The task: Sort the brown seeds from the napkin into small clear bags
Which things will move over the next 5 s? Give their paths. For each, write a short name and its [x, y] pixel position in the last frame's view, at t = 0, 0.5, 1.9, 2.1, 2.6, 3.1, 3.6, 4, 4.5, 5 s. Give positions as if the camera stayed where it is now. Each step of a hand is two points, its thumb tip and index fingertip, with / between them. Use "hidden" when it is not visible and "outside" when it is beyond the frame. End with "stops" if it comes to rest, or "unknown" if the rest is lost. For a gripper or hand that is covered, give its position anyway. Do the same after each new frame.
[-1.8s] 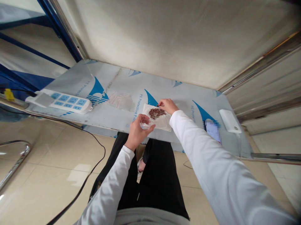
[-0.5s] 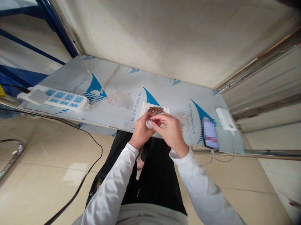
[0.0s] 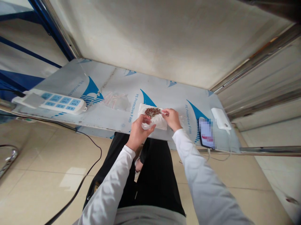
small clear zip bag: [146, 126] [149, 127] [162, 137] [164, 139] [165, 140] [165, 141] [166, 141] [166, 141] [180, 124] [182, 124]
left hand: [154, 126]/[150, 120] [158, 127]/[154, 120] [161, 125]/[157, 127] [165, 130]/[162, 130] [164, 129]/[164, 134] [165, 132]/[160, 134] [166, 131]/[163, 131] [164, 130]/[161, 134] [119, 105]/[112, 103] [115, 104]/[115, 102]
right hand: [163, 114]/[161, 112] [156, 121]/[156, 119] [166, 127]/[165, 128] [167, 129]/[165, 130] [167, 131]/[165, 131] [171, 132]/[168, 132] [168, 132]/[166, 132] [169, 132]/[166, 131] [189, 116]/[194, 114] [183, 127]/[185, 121]

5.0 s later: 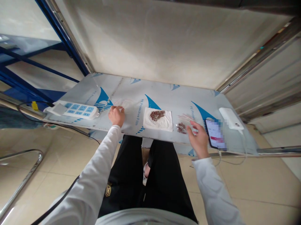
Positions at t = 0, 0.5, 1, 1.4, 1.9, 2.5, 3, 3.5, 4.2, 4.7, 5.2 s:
small clear zip bag: [122, 108] [149, 116] [156, 126] [156, 126] [155, 133] [148, 134] [149, 128] [151, 128] stops
left hand: [123, 109]/[122, 107] [140, 113]/[142, 114] [158, 122]/[157, 122] [155, 129]/[154, 132] [160, 141]/[160, 124] [159, 138]/[149, 128] [153, 129]/[149, 122] [159, 129]/[154, 122] [158, 127]/[154, 122] stops
right hand: [187, 126]/[189, 122] [157, 119]/[157, 111] [159, 127]/[155, 123] [165, 128]/[162, 125] [157, 135]/[154, 134] [153, 120]/[154, 119] [154, 119]/[154, 120] [155, 124]/[153, 124] [161, 120]/[160, 117] [162, 119]/[158, 117] [153, 124]/[150, 123]

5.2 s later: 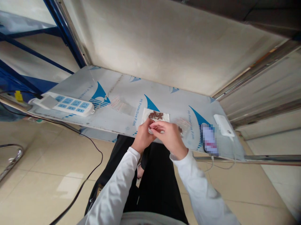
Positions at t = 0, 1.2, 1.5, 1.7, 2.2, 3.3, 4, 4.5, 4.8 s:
small clear zip bag: [151, 131] [161, 137] [166, 137] [165, 142] [169, 142] [188, 131] stops
small clear zip bag: hidden hidden hidden hidden hidden [120, 106] [150, 119] [158, 134] [158, 139]
left hand: [157, 132]/[156, 127] [159, 130]/[157, 131] [164, 130]/[162, 131] [167, 132]/[163, 133] [169, 136]/[169, 137] [122, 110]/[120, 108] [141, 121]/[143, 120] [156, 129]/[155, 129] [157, 135]/[157, 134]
right hand: [154, 127]/[151, 126] [163, 132]/[162, 132] [167, 133]/[165, 134] [170, 133]/[167, 133] [171, 136]/[170, 138] [189, 127]/[193, 123] [149, 121]/[155, 111] [162, 131]/[161, 131] [159, 142]/[159, 135]

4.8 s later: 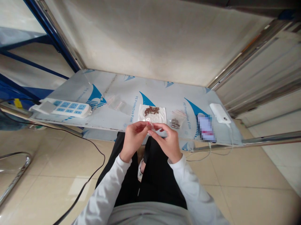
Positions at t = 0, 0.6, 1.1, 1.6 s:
left hand: [150, 126]/[151, 125] [153, 132]/[154, 130] [152, 134]/[153, 134] [153, 132]/[151, 127]
right hand: [152, 132]/[152, 126] [155, 131]/[153, 130] [156, 131]/[151, 126] [156, 121]/[153, 121]

